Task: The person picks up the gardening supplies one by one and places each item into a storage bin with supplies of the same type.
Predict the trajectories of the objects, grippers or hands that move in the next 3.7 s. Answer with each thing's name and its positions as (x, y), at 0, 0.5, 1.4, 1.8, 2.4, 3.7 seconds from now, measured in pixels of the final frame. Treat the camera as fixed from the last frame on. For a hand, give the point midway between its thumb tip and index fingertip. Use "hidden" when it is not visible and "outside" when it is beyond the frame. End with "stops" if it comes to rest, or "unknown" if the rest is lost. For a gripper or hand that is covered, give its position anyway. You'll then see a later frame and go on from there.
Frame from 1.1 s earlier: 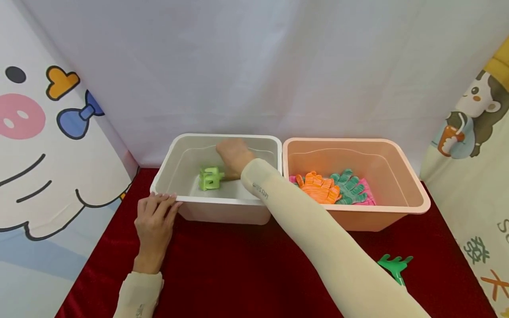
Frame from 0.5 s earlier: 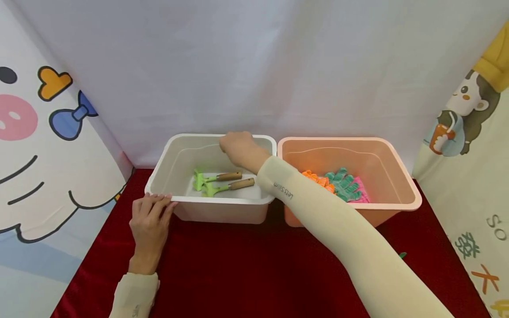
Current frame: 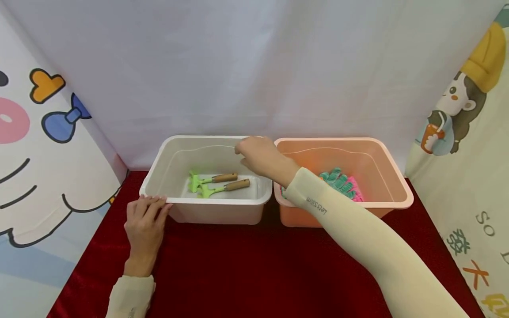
right hand: (236, 159) (245, 170) (270, 193) (285, 211) (322, 228) (366, 252)

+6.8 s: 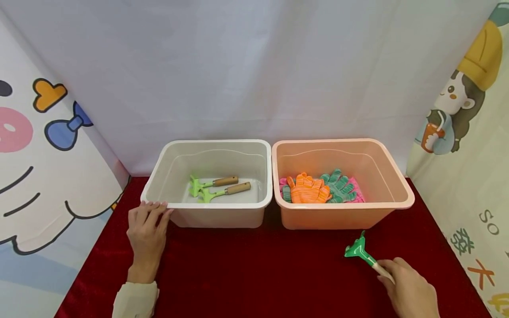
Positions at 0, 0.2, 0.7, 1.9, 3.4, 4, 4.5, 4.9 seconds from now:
dark green hand rake with pale wooden handle: (375, 265) (372, 263) (359, 259) (324, 249) (286, 203) (271, 194) (259, 185) (253, 182)
right hand: (368, 267) (365, 265) (352, 262) (319, 251) (285, 208) (272, 199) (261, 189) (255, 186)

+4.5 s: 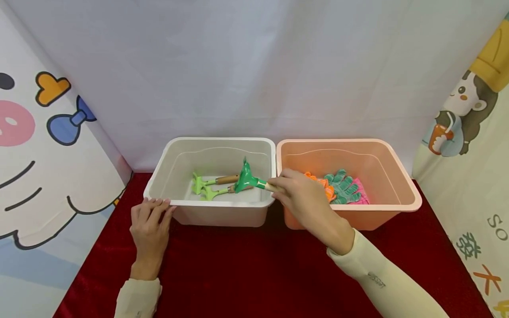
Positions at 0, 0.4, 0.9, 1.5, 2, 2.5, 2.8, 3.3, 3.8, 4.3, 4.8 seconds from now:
dark green hand rake with pale wooden handle: (264, 185) (257, 181) (244, 176) (228, 169) (218, 165) (217, 161) (214, 161) (215, 167) stops
right hand: (265, 189) (259, 185) (249, 177) (234, 172) (228, 167) (224, 165) (222, 163) (222, 170) (219, 173) (220, 161) (219, 162)

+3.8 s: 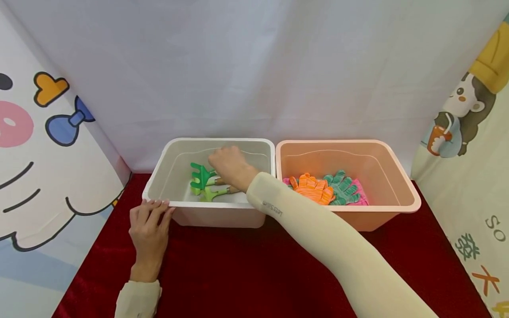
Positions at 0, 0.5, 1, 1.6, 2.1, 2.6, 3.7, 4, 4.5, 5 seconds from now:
dark green hand rake with pale wooden handle: (214, 172) (214, 167) (213, 169) (222, 189) stops
right hand: (218, 173) (220, 162) (219, 163) (218, 161) (234, 158) (257, 164) (289, 182) (297, 188) (306, 198) (322, 204)

